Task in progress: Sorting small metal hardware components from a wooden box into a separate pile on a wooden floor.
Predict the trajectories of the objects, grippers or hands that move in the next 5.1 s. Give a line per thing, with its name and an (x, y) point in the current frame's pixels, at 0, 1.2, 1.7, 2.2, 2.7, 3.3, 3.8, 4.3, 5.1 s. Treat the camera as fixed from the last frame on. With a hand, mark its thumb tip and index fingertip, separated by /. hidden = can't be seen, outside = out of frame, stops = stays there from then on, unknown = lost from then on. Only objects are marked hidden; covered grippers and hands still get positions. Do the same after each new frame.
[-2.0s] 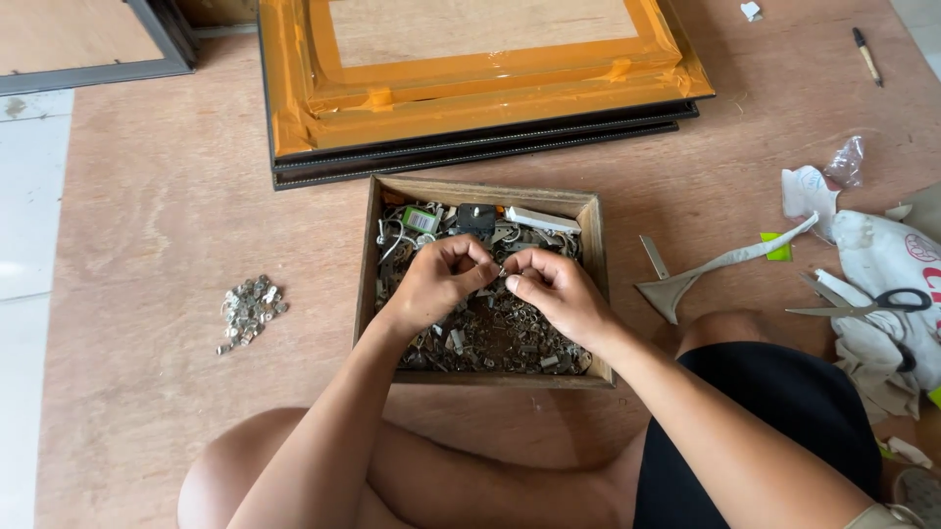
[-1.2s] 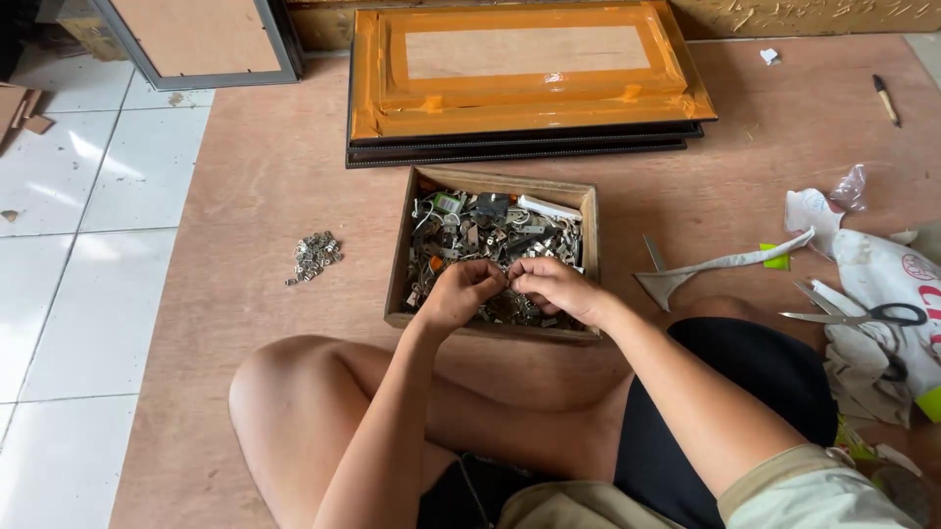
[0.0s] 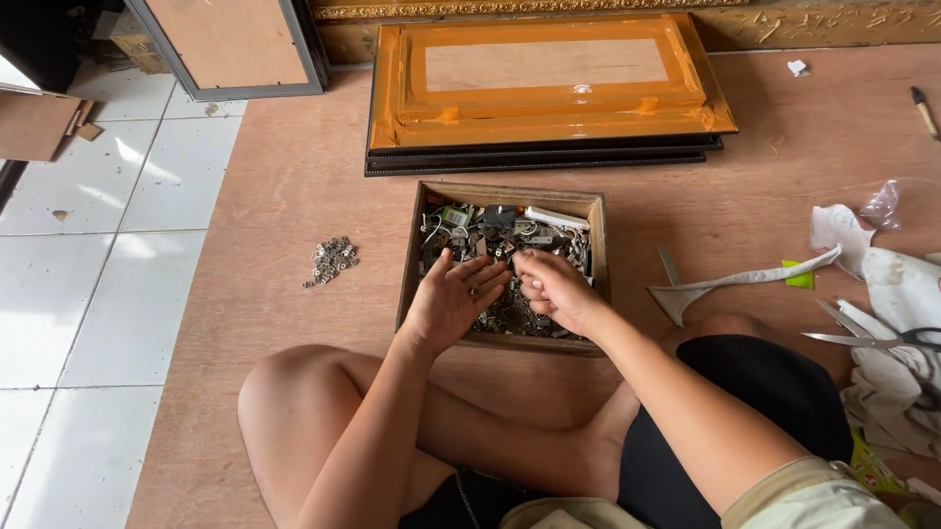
small metal hanger clip: (473, 292) (509, 274) (495, 271) (495, 269) (491, 269) (493, 268) hidden hidden hidden
left hand: (444, 247)/(487, 256) (498, 272)/(505, 275) (487, 270)/(494, 278) stops
right hand: (518, 251)/(525, 272) (517, 281)/(519, 291) (526, 313)/(532, 316) (543, 286)/(532, 302) (535, 302)/(527, 302) (535, 281)/(532, 297) (522, 275)/(519, 276) (512, 275)/(511, 274) (500, 280)/(502, 271)

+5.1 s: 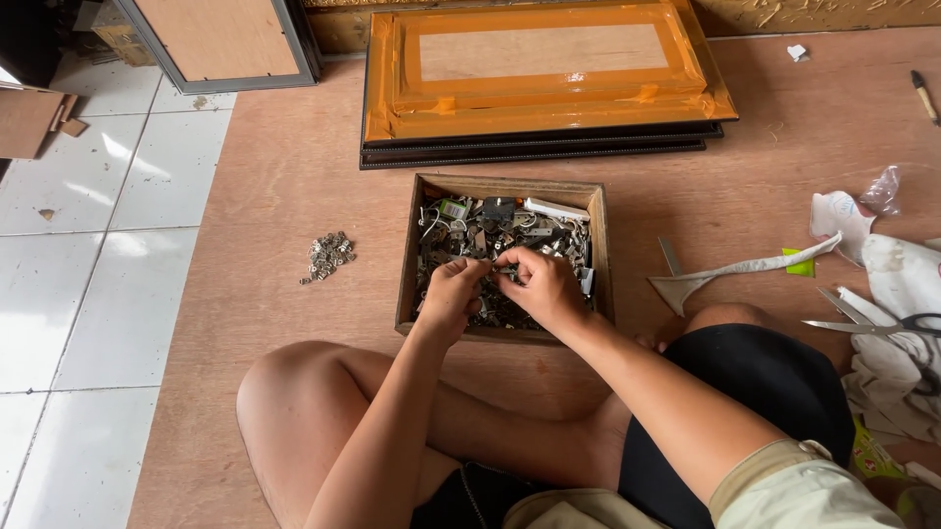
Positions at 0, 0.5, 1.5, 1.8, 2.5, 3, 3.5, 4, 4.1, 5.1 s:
left hand: (484, 264)/(490, 273) (494, 262)/(495, 270) (496, 264)/(502, 269) (458, 259)/(476, 245) (458, 255)/(473, 254) (497, 271)/(492, 269) (512, 299)/(513, 270) (516, 290)/(512, 276) (521, 284)/(519, 275) (507, 238)/(530, 229)
right hand: (498, 273)/(500, 264) (502, 269)/(499, 262) (505, 266)/(500, 276) (550, 240)/(543, 252) (521, 283)/(531, 284) (512, 302)/(526, 301) (524, 297)/(538, 288) (546, 295)/(552, 291) (520, 309)/(535, 307) (550, 301)/(545, 296)

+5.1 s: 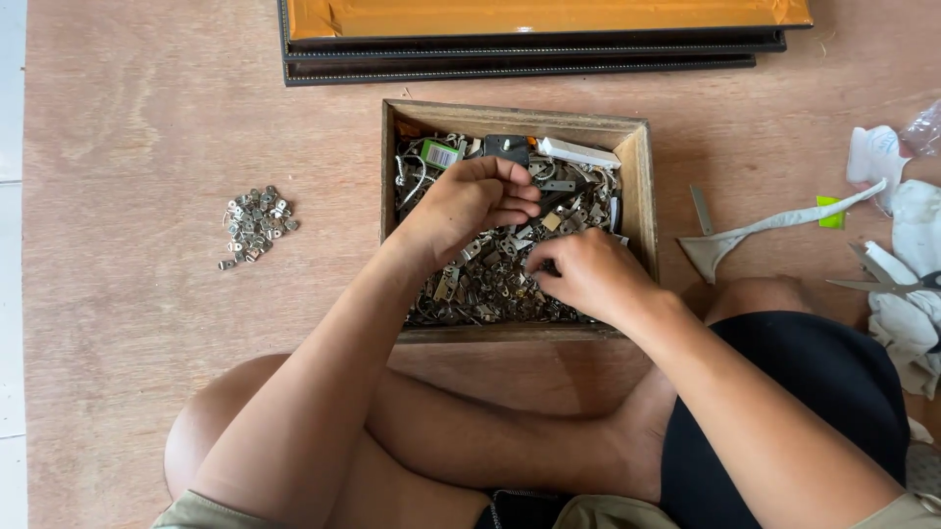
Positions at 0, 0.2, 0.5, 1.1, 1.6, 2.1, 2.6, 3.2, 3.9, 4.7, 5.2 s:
black square plastic piece: (506, 148) (506, 148) (506, 148) (506, 148) (506, 148) (506, 148) (506, 148) (506, 148) (506, 148) (506, 148) (493, 127)
small metal hanger clip: hidden hidden hidden hidden (561, 205) (549, 215) (548, 217) (548, 223) (543, 221) hidden hidden
left hand: (495, 193)/(528, 179) (496, 197)/(526, 180) (502, 186)/(517, 171) (520, 169)/(513, 177) (531, 207)/(534, 199) (535, 224)/(547, 213) (537, 226)/(544, 215) (541, 229)/(541, 203) (537, 225)/(529, 201) (502, 144)/(543, 188) (517, 170)/(523, 166)
right hand: (545, 272)/(536, 263) (528, 279)/(525, 272) (530, 280)/(525, 271) (536, 279)/(535, 273) (571, 215)/(563, 215) (559, 223)/(549, 227) (560, 222)/(551, 227) (557, 227)/(550, 231) (552, 226)/(542, 227) (563, 192)/(557, 220) (512, 290)/(508, 280)

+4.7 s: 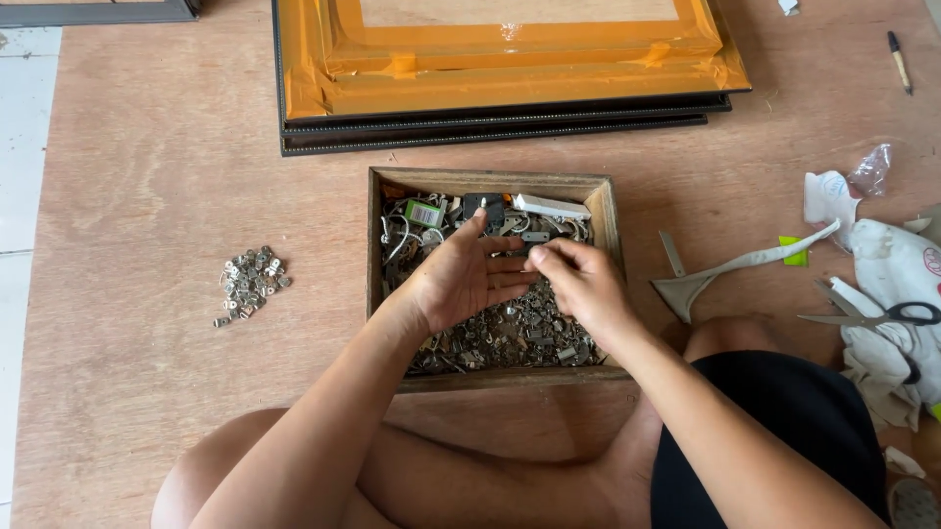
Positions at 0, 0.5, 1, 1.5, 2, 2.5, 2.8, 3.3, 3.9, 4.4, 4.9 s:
black square plastic piece: (482, 207) (471, 190) stops
left hand: (478, 205)/(519, 241) (493, 228)/(498, 223) (488, 226)/(495, 221) (513, 267)/(522, 257) (524, 268)/(532, 246) (530, 279)/(531, 264) (528, 279)/(529, 266) (522, 269)/(522, 262) (493, 247)/(498, 242) stops
right hand: (536, 247)/(533, 272) (494, 339)/(489, 329) (490, 337)/(491, 330) (546, 266)/(543, 266) (536, 263)/(530, 263) (543, 268)/(531, 263) (539, 272)/(534, 273) (535, 272)/(529, 275) (534, 325)/(531, 322) (523, 318)/(516, 313) (517, 314)/(515, 312)

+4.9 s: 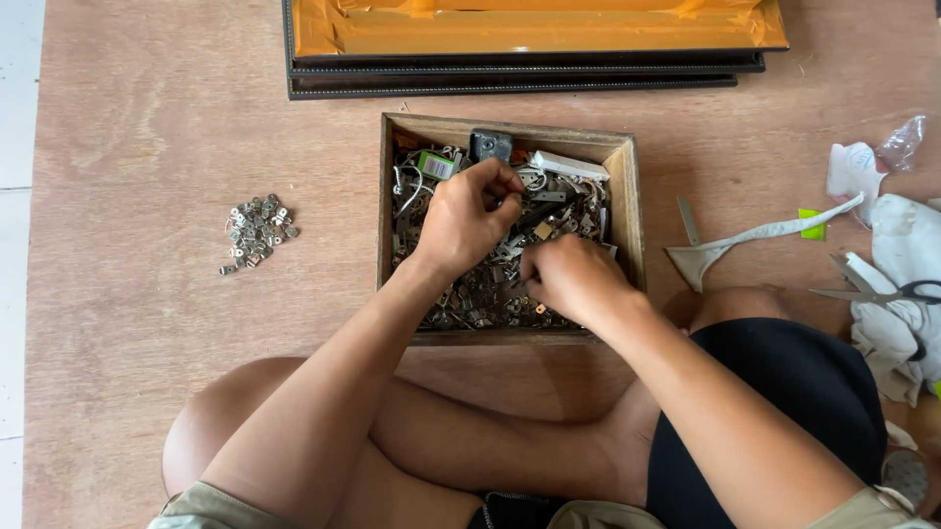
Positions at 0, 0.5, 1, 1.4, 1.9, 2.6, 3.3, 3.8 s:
right hand: (533, 277)/(532, 274) (533, 294)/(528, 291) (514, 299)/(520, 298) (499, 298)/(500, 295) (507, 286)/(498, 279) (505, 311)/(504, 307) (536, 296)/(534, 292) (540, 290)/(545, 285)

